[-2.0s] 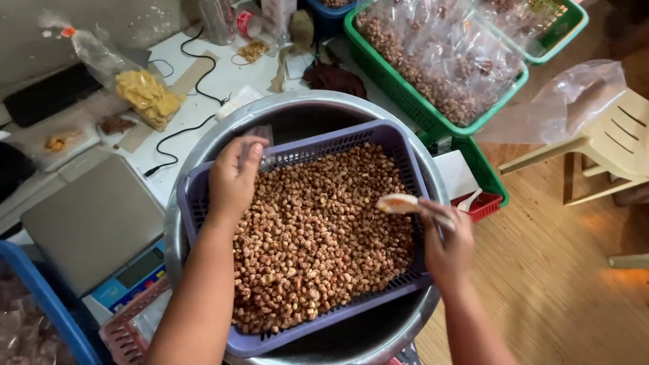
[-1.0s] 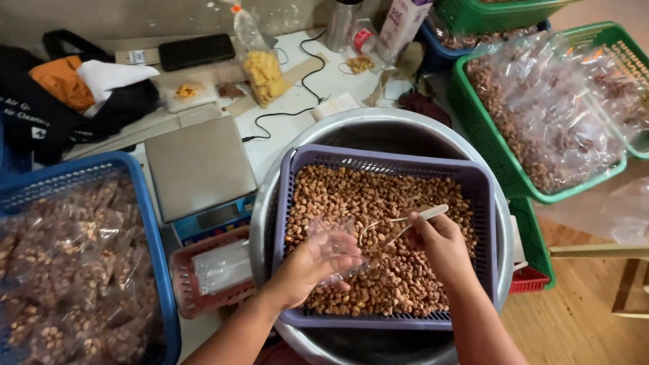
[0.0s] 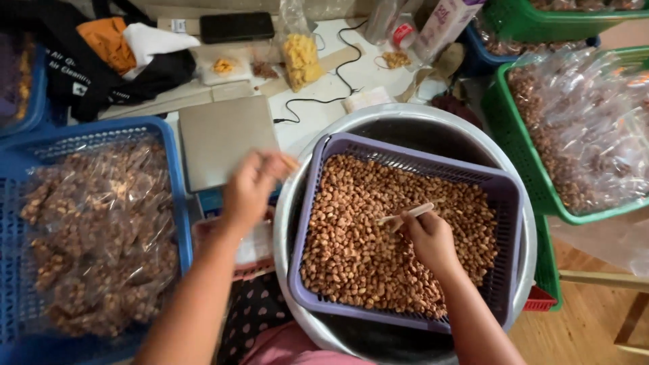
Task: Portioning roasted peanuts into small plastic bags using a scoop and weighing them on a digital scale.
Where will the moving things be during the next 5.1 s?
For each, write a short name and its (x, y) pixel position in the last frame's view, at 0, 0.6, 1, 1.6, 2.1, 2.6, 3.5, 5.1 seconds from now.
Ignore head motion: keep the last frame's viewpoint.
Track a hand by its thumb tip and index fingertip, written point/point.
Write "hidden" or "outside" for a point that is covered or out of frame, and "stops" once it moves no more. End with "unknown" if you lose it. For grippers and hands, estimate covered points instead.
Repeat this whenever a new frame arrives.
white plastic spoon with orange flower: (400, 218) (405, 215) (421, 214) (447, 204) (484, 203) (504, 250) (510, 260) hidden
small clear plastic peanut bag: (278, 165) (220, 153) (220, 153) (220, 153) (220, 153) (220, 153) (339, 222) (214, 153)
small clear plastic peanut bag: hidden hidden (251, 236) (366, 247) (369, 242) (254, 121) (227, 131) (231, 161)
left hand: (292, 158)/(289, 164) (237, 253)/(253, 234) (239, 233)/(250, 223) (377, 264)/(382, 247) (382, 261)/(380, 246) (263, 115)/(269, 115) (336, 205)/(341, 189) (243, 158)/(220, 142)
right hand: (403, 214)/(403, 227) (416, 206)/(406, 208) (433, 209)/(424, 208) (463, 195)/(447, 196) (500, 209)/(491, 197) (519, 250)/(518, 245) (529, 261)/(531, 260) unknown

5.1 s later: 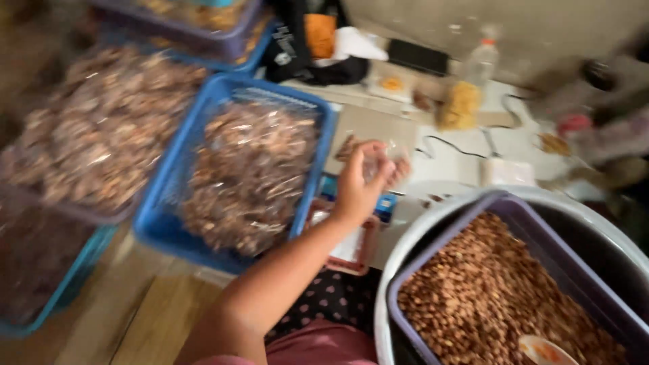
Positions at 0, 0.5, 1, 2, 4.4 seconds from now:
white plastic spoon with orange flower: hidden hidden outside (587, 333) (578, 358)
small clear plastic peanut bag: (350, 148) (350, 148) (350, 148) (350, 148) (249, 186)
small clear plastic peanut bag: (385, 164) (261, 207) hidden hidden hidden
small clear plastic peanut bag: hidden hidden hidden (458, 303) (366, 162)
left hand: (393, 166)/(382, 145) (300, 229)/(282, 195) (335, 240)/(345, 232) (475, 320)/(473, 313) (263, 206)/(256, 182)

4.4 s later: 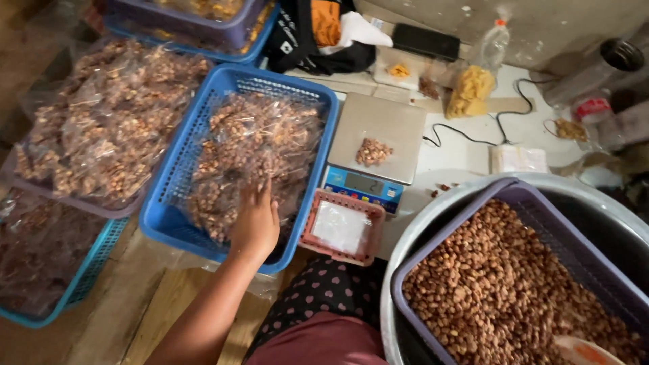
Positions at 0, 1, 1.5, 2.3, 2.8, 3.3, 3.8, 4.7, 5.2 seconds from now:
white plastic spoon with orange flower: (598, 355) (551, 320) (572, 315) (568, 333) (571, 341) outside outside (613, 360) (629, 361)
small clear plastic peanut bag: (374, 152) (374, 152) (374, 152) (374, 152) (414, 194) (474, 314) (426, 208) (385, 150) (385, 150)
small clear plastic peanut bag: hidden (375, 203) (498, 305) (393, 137) (381, 127) (381, 127) (381, 127) (523, 303) (505, 324)
left hand: (274, 202)/(267, 179) (374, 205)/(377, 212) (495, 325)/(500, 313) (402, 142)/(401, 133) (406, 159)/(413, 165) (483, 295)/(516, 305) (430, 205)/(439, 209) (514, 330)/(533, 317) (505, 351)/(530, 314)
right hand: (626, 334)/(619, 327) (566, 324)/(548, 316) (601, 340)/(586, 330) (592, 341)/(575, 331) (595, 349)/(579, 338) outside outside/(595, 363) outside/(620, 357) outside

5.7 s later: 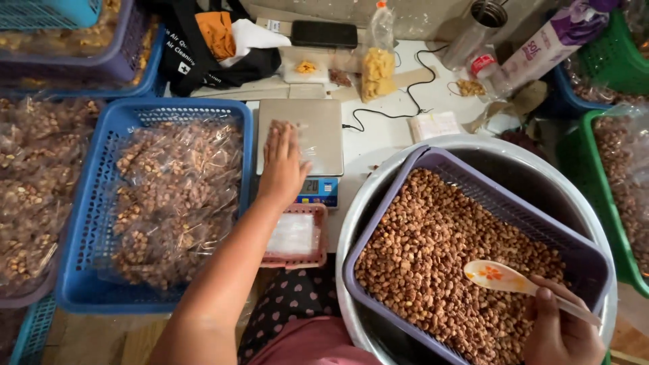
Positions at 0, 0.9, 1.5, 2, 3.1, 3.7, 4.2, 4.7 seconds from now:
white plastic spoon with orange flower: (524, 286) (532, 307) (497, 287) (515, 284) (540, 303) (553, 299) (562, 296) (504, 265)
small clear plastic peanut bag: (336, 188) (417, 271) (293, 142) (298, 134) (277, 134) (178, 214) hidden hidden
small clear plastic peanut bag: (287, 137) (294, 155) (316, 157) (335, 159) (290, 150) (187, 213) hidden hidden
left hand: (311, 163)/(296, 128) (414, 256)/(434, 248) (297, 134)/(301, 127) (312, 148)/(323, 144) (299, 163)/(302, 153) (189, 200)/(182, 194) (276, 222)/(277, 209) (298, 250)/(303, 228)
right hand: (548, 284)/(540, 278) (558, 309)/(548, 302) (512, 291)/(511, 284) (534, 286)/(522, 280) (563, 299)/(558, 293) unknown

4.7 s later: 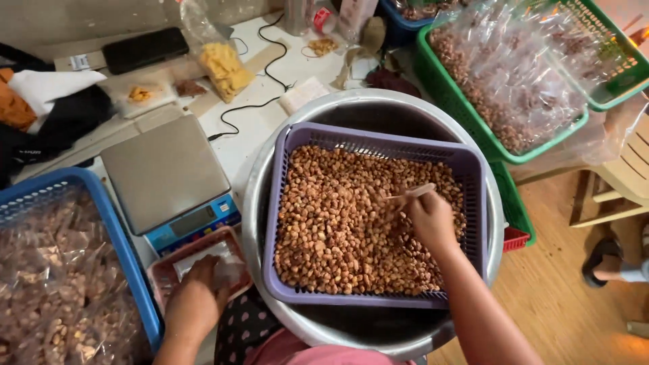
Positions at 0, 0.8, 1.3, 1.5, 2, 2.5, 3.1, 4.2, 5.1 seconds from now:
white plastic spoon with orange flower: (406, 197) (375, 205) (380, 197) (374, 201) (389, 187) (396, 154) (373, 205) (372, 208) (381, 208)
small clear plastic peanut bag: (225, 268) (184, 247) (207, 275) (205, 270) (302, 247) (318, 231) (168, 192) stops
small clear plastic peanut bag: hidden hidden hidden hidden hidden hidden hidden (181, 254) (309, 237)
left hand: (222, 280)/(218, 256) (202, 241)/(207, 238) (225, 279)/(210, 272) (210, 273)/(211, 264) (322, 257)/(313, 244) (332, 242)/(336, 216) (210, 215)/(195, 201) (158, 252)/(180, 236) (316, 248)/(317, 247)
right hand: (412, 197)/(403, 199) (384, 195)/(373, 202) (389, 192)/(381, 192) (376, 195)/(367, 202) (400, 177)/(387, 179) (409, 164)/(400, 161) (377, 196)/(379, 205) (380, 197)/(374, 199) (392, 198)/(380, 200)

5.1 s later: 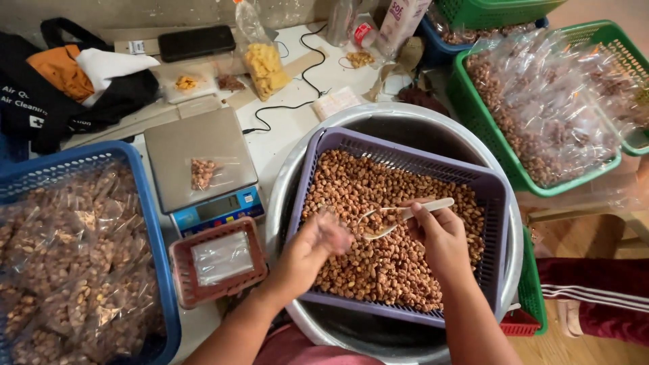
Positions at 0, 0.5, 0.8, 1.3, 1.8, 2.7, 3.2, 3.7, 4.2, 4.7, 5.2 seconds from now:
white plastic spoon with orange flower: (404, 214) (385, 213) (413, 198) (415, 209) (420, 206) (431, 214) (431, 209) (430, 205) (364, 165) (390, 206) (428, 184)
small clear plastic peanut bag: (209, 173) (209, 173) (209, 173) (209, 173) (328, 233) (186, 170) (71, 265) (25, 313) hidden hidden hidden
small clear plastic peanut bag: (333, 231) (352, 234) (318, 206) (184, 164) (174, 155) (174, 155) (69, 258) (19, 310) hidden hidden hidden
small clear plastic peanut bag: hidden hidden hidden hidden hidden hidden hidden hidden (225, 253) (215, 228) (358, 227)
left hand: (339, 242)/(340, 241) (361, 255)/(356, 230) (314, 198)/(326, 204) (225, 172)/(213, 158) (338, 250)/(347, 223) (213, 174)/(214, 170) (67, 239)/(62, 226) (70, 297)/(31, 293) (241, 258)/(232, 246) (221, 226)/(226, 228) (366, 240)/(365, 223)
right hand: (416, 206)/(404, 207) (408, 219)/(386, 215) (422, 200)/(418, 197) (424, 203)/(413, 203) (435, 200)/(421, 201) (449, 207)/(439, 202) unknown

